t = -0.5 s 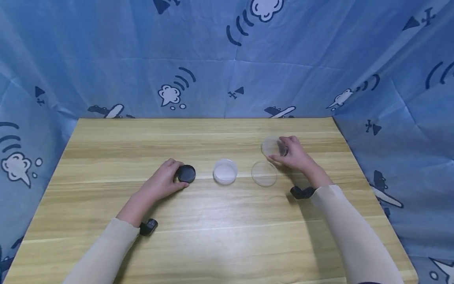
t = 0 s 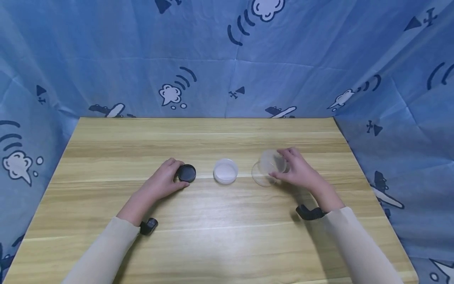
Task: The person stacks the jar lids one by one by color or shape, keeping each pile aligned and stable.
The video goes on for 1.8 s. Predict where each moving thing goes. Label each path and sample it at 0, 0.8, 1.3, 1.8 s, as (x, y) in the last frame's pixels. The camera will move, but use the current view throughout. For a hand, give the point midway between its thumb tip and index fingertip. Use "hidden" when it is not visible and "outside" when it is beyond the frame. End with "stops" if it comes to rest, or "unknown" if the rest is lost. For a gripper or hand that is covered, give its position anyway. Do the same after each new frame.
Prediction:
round translucent plastic lid: (273, 163) (266, 172) stops
right hand: (282, 162) (275, 171) stops

